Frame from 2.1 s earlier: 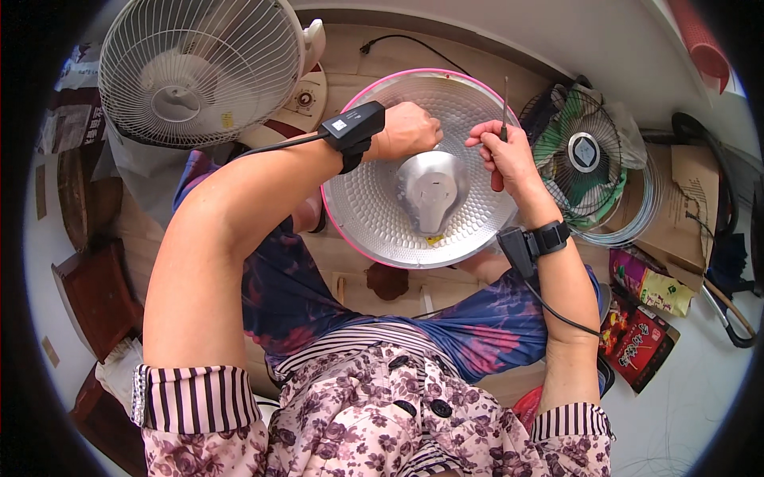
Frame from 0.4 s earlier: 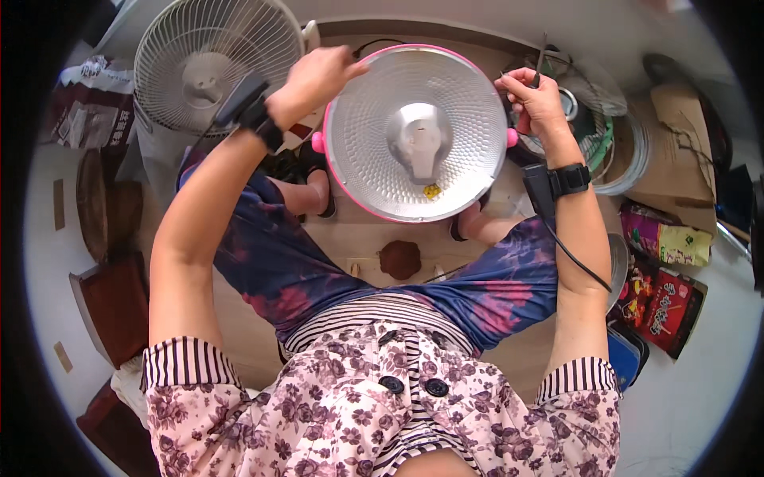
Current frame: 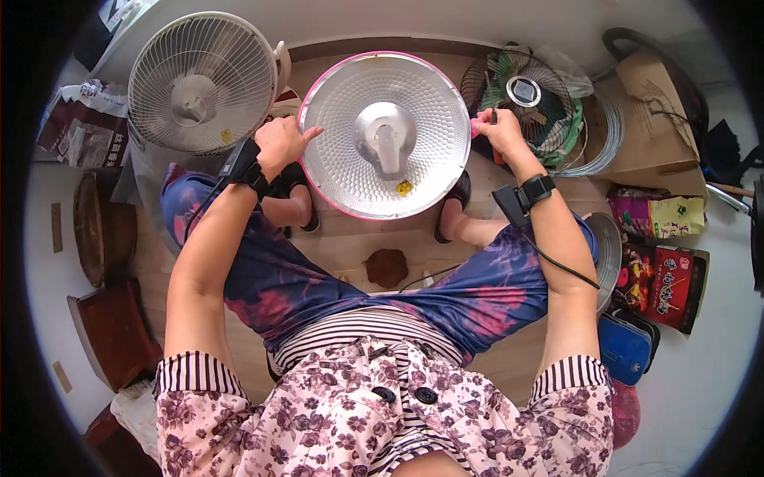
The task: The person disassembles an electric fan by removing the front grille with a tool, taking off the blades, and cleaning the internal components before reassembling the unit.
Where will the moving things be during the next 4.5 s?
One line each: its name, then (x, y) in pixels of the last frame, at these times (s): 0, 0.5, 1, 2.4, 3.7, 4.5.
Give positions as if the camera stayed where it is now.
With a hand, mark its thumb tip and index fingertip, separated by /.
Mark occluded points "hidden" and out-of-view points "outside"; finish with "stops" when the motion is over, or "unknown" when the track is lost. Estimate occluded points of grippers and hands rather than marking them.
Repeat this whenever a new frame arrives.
red-handled screwdriver: (494, 122) (479, 119) (484, 114) (497, 114) (488, 113) (460, 134)
left hand: (321, 126)/(291, 131) (315, 128)/(295, 130) (317, 128)/(296, 128) (314, 131)/(295, 127) (313, 135)/(295, 130) (365, 97)/(370, 113)
right hand: (473, 122)/(478, 121) (462, 125)/(470, 124) (463, 114)/(471, 115) (475, 102)/(475, 108) (468, 107)/(474, 110) (429, 115)/(432, 116)

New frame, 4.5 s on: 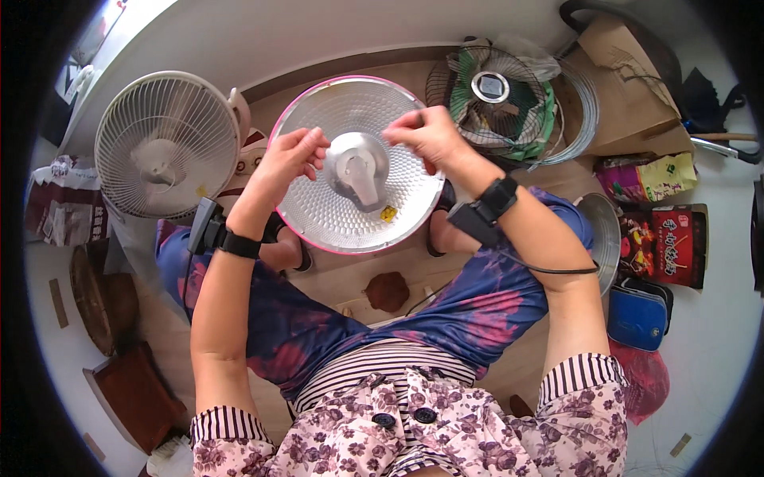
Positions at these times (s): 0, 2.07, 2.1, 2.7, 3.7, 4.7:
red-handled screwdriver: (427, 145) hidden hidden hidden (506, 114) hidden
left hand: (320, 128)/(330, 143) (252, 120)/(255, 130) (252, 120)/(255, 129) (264, 117)/(272, 117) (279, 124)/(292, 117) (278, 129)/(290, 125)
right hand: (390, 132)/(395, 132) (498, 119)/(529, 108) (497, 118)/(528, 108) (491, 118)/(523, 108) (499, 122)/(505, 121) (490, 125)/(501, 123)

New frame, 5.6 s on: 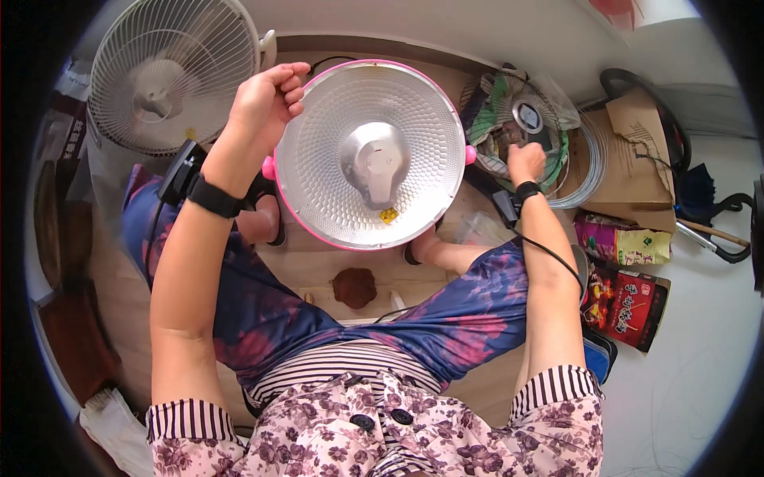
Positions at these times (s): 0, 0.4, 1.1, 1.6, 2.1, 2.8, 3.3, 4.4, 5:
round black wire grille with silver hub: (528, 119) (557, 101) (405, 136) (385, 155) stops
red-handled screwdriver: (525, 141) (590, 127) (499, 203) (459, 191) (455, 176) (451, 173) (452, 168) (454, 169) (457, 158)
left hand: (292, 64)/(306, 65) (271, 48)/(269, 69) (284, 41)/(313, 78) (294, 95)/(289, 105) (292, 108)/(286, 111) (282, 117)/(281, 118) (284, 116)/(278, 118) (280, 118)/(277, 119) (289, 114)/(279, 112)
right hand: (517, 142)/(530, 148) (577, 134)/(586, 139) (498, 171)/(500, 138) (457, 175)/(451, 148) (460, 168)/(446, 142) (454, 165)/(442, 140) (458, 163)/(444, 136) (455, 164)/(442, 140) (455, 158)/(445, 134)

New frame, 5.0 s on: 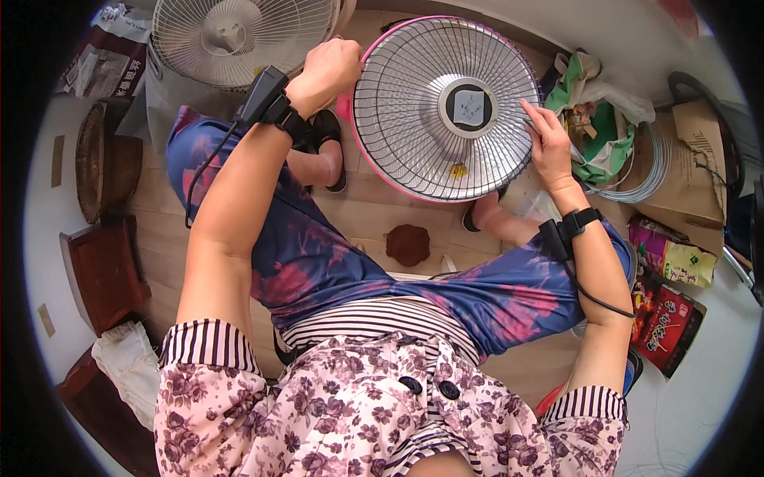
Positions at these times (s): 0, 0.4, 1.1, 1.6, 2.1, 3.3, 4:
red-handled screwdriver: (532, 126) (571, 122) (551, 142) (542, 136) (551, 112) (535, 95) (537, 96)
left hand: (361, 60)/(351, 57) (399, 52)/(383, 42) (397, 56)/(385, 48) (380, 39)/(373, 48) (376, 70)/(364, 86) (374, 89)/(363, 96) (374, 91)/(363, 93)
right hand: (531, 127)/(523, 99) (557, 112)/(556, 104) (539, 134)/(540, 142) (530, 118)/(532, 133) (544, 105)/(543, 116) (528, 89)/(532, 103) (530, 90)/(533, 103)

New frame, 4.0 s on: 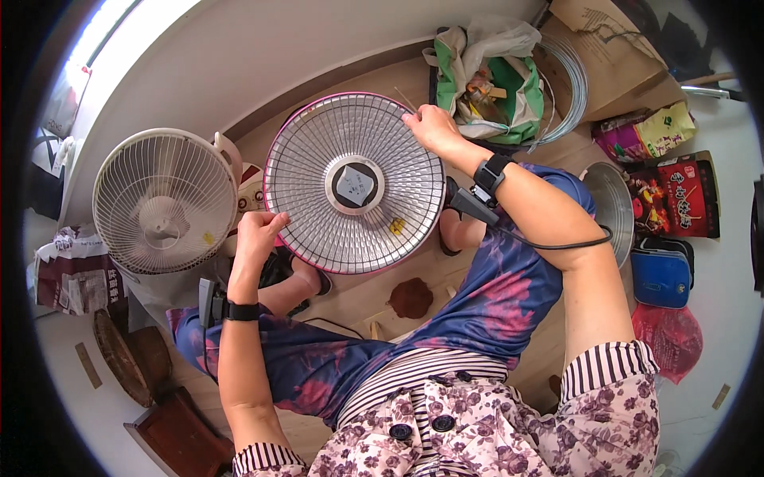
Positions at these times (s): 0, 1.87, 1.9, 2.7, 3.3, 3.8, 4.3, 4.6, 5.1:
red-handled screwdriver: (414, 112) (427, 111) (436, 108) (441, 127) (449, 138) (446, 141) stops
right hand: (403, 114)/(418, 119) (410, 97)/(408, 114) (417, 97)/(415, 113) (429, 141)/(439, 142) (427, 138)/(432, 144) (418, 130)/(427, 142) stops

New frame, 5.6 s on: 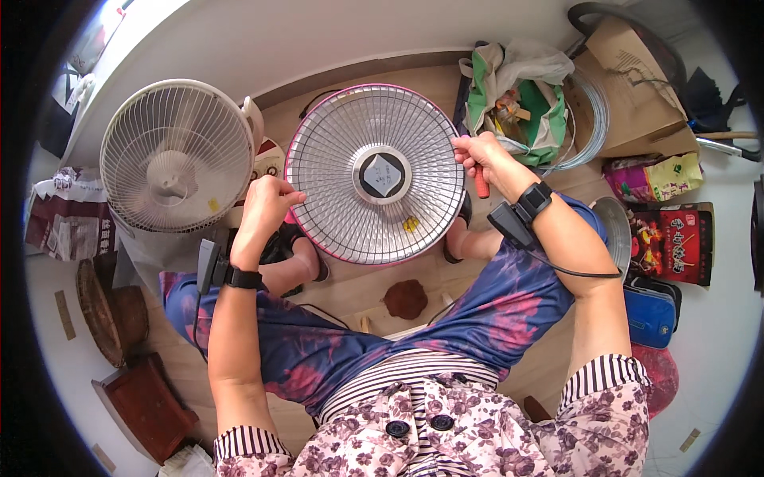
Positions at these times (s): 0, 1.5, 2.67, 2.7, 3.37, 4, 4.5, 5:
red-handled screwdriver: (476, 162) (479, 143) (493, 158) (495, 157) (498, 158) (493, 154) (495, 161) (494, 163)
left hand: (303, 196)/(292, 192) (294, 191)/(280, 194) (283, 170)/(275, 171) (282, 169)/(275, 169) (291, 179)/(282, 178) (289, 182)/(281, 181) (289, 183)/(282, 183) (280, 175)/(284, 158)

